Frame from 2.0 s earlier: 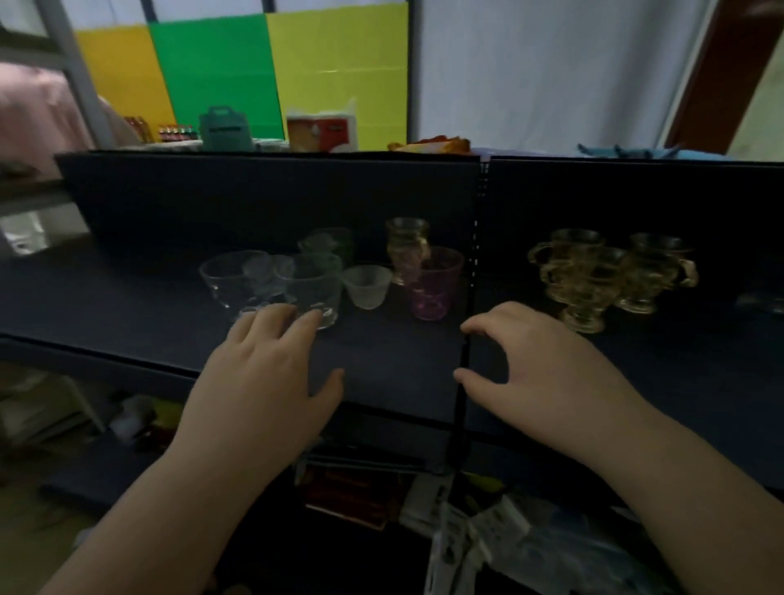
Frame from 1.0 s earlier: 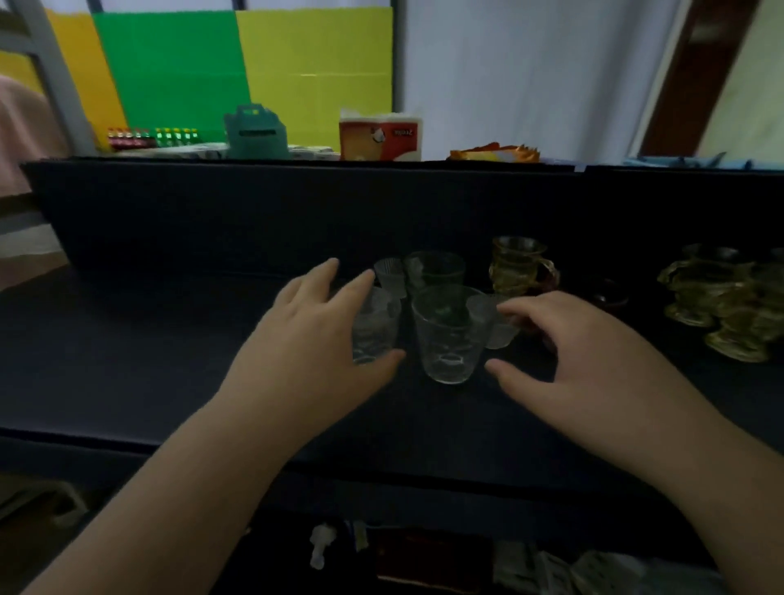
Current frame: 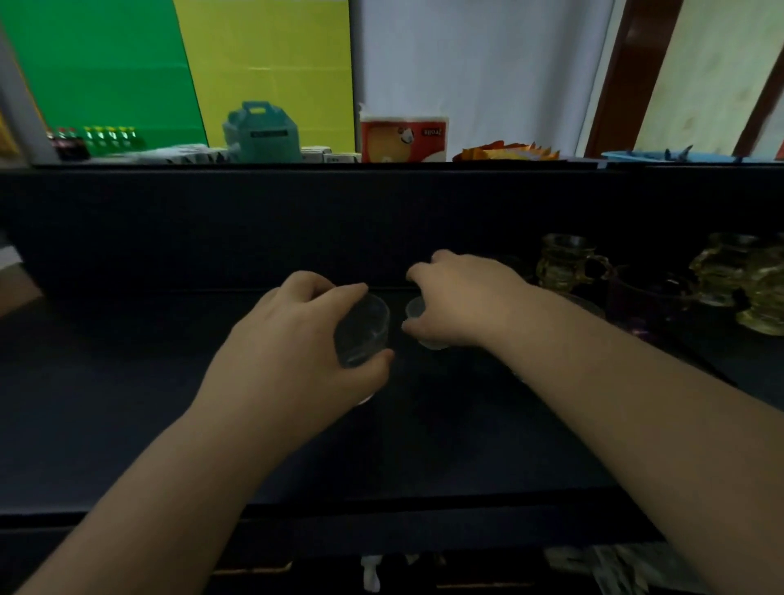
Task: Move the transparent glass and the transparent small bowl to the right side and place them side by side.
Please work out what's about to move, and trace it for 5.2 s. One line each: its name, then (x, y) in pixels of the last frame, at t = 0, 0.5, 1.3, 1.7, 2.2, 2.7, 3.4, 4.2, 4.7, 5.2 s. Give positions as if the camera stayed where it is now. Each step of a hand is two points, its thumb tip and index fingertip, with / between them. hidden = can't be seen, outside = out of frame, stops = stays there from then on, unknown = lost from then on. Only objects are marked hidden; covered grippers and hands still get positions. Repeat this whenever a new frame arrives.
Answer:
clear glass tumbler: (355, 340) (342, 350) (782, 421) outside outside outside outside outside stops
small ribbed clear bowl: (424, 323) (415, 323) outside outside outside outside outside outside outside outside
left hand: (393, 356)/(369, 274) (378, 370)/(355, 285) outside outside outside outside outside outside outside outside
right hand: (401, 322)/(410, 277) (394, 351)/(403, 313) outside outside outside outside outside outside outside outside

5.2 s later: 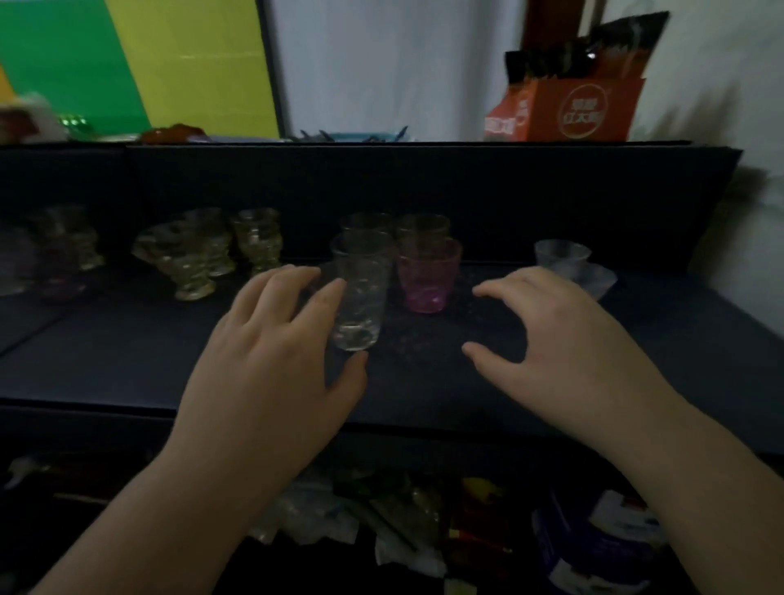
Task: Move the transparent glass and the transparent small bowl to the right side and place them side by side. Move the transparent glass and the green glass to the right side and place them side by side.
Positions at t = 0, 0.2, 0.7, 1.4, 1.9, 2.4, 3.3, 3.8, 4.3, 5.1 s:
clear glass tumbler: outside outside outside outside outside outside outside outside outside (17, 316)
green glass tumbler: outside outside outside outside outside outside outside outside outside (133, 346)
left hand: (360, 362)/(332, 286) (213, 392)/(184, 310) outside outside outside outside outside outside outside outside/(65, 257)
right hand: (462, 348)/(467, 289) (329, 385)/(339, 322) (60, 387)/(82, 319) outside outside outside outside outside outside (39, 331)/(150, 277)

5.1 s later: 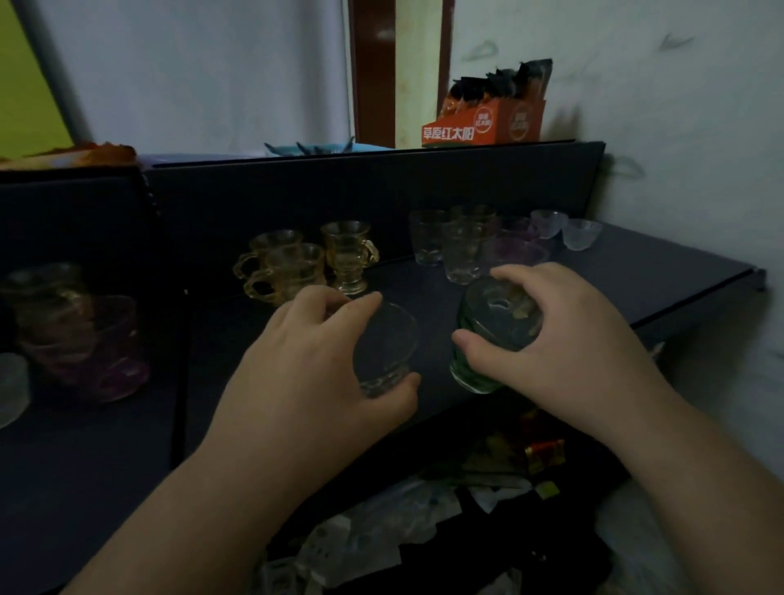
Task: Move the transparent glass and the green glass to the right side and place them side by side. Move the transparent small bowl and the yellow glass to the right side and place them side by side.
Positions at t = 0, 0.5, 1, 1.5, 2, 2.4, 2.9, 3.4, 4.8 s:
clear glass tumbler: (382, 348) (513, 298) (632, 266) (576, 253) (559, 253) (554, 254) (551, 258) (551, 266) (551, 266)
green glass tumbler: (494, 334) (599, 292) (671, 253) (608, 215) (518, 214) (500, 224) (506, 220) stops
left hand: (425, 380)/(386, 276) (571, 315)/(518, 236) (696, 273)/(633, 217) (615, 252)/(570, 226) (597, 256)/(561, 229) (596, 253)/(560, 222) (606, 254)/(560, 223) (554, 302)/(505, 256) outside
right hand: (457, 340)/(481, 270) (590, 292)/(588, 237) (681, 247)/(662, 209) (610, 209)/(603, 175) (519, 211)/(511, 173) (501, 220)/(493, 188) (574, 219)/(556, 188) (624, 274)/(597, 248) outside

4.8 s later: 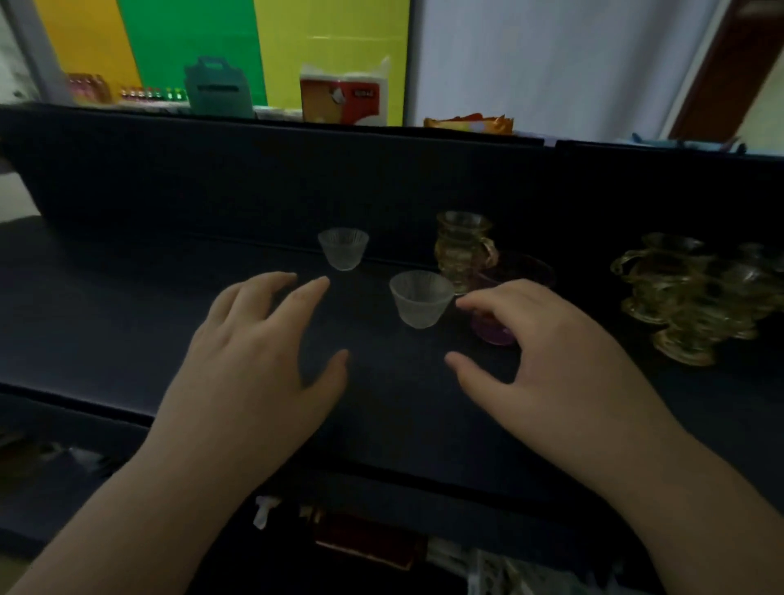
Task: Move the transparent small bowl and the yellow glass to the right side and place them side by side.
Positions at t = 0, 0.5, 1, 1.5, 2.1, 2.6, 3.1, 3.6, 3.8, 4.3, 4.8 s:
small ribbed clear bowl: (343, 248) (340, 244) (352, 249) (346, 230) (351, 216) (519, 333) outside outside outside outside outside
yellow footed glass mug: (463, 250) (463, 250) (463, 250) (459, 247) (475, 175) (782, 360) outside outside outside outside outside
left hand: (345, 362)/(322, 277) (353, 264)/(357, 210) (358, 261)/(368, 223) (357, 239)/(366, 190) (359, 229)/(370, 178) (548, 370)/(588, 280) outside outside outside outside outside
right hand: (445, 362)/(447, 302) (364, 331)/(391, 286) (379, 267)/(401, 231) (430, 246)/(468, 227) (441, 141)/(508, 118) (742, 296)/outside outside outside outside outside outside

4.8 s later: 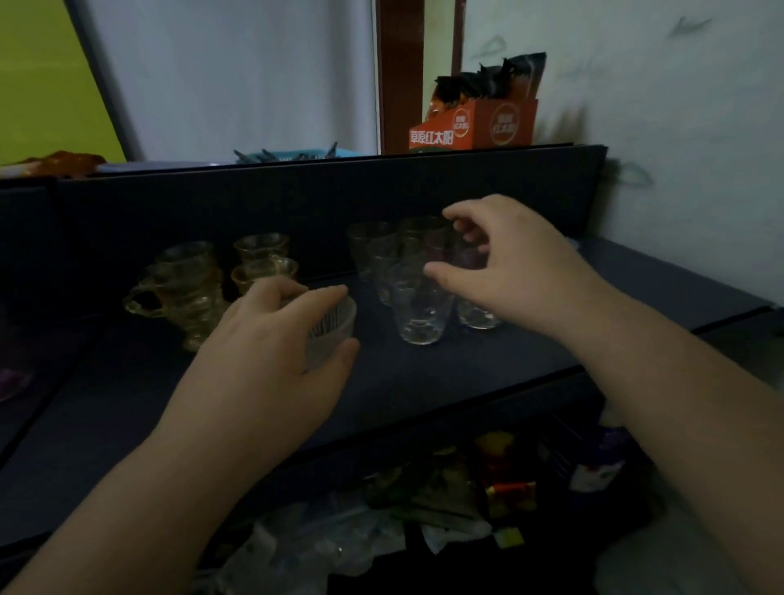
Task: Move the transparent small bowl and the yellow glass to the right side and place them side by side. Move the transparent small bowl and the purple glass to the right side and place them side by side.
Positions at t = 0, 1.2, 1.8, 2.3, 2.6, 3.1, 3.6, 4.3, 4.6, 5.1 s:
small ribbed clear bowl: (328, 331) (606, 270) (594, 271) stops
left hand: (356, 346)/(346, 281) (627, 275)/(610, 246) (649, 297)/(622, 242) (562, 369)/(510, 300) (443, 431)/(373, 352) outside outside outside outside outside
right hand: (425, 264)/(440, 206) (702, 283)/(690, 260) (680, 286)/(662, 251) (620, 330)/(586, 279) (527, 369)/(493, 309) (205, 471)/(194, 375) outside outside outside outside

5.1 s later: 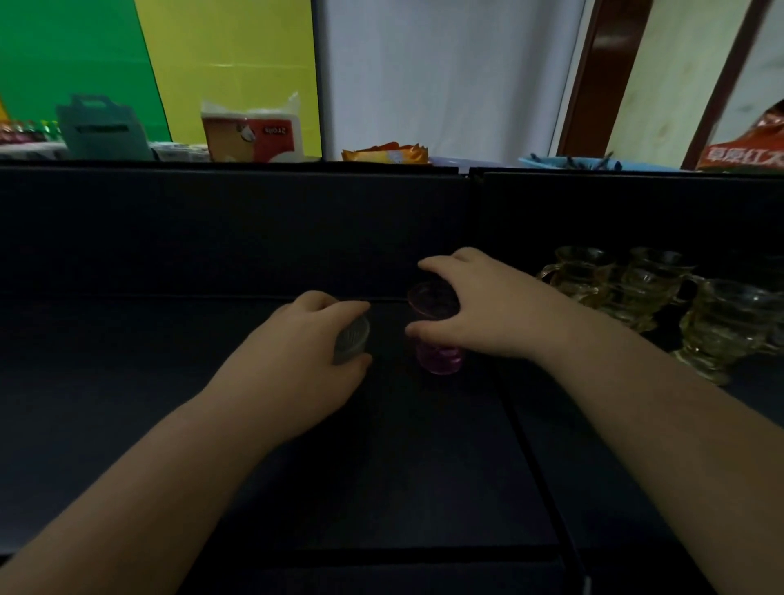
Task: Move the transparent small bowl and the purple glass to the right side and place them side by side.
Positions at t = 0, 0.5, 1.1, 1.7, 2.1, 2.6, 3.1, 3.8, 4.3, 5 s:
small ribbed clear bowl: (350, 337) (377, 350) outside outside outside outside outside outside outside outside
purple glass tumbler: (439, 326) (485, 341) outside outside outside outside outside outside hidden hidden
left hand: (375, 353)/(371, 285) (404, 367)/(405, 293) outside outside outside outside outside outside outside outside
right hand: (403, 328)/(417, 253) (443, 340)/(461, 277) outside outside outside outside outside outside outside outside

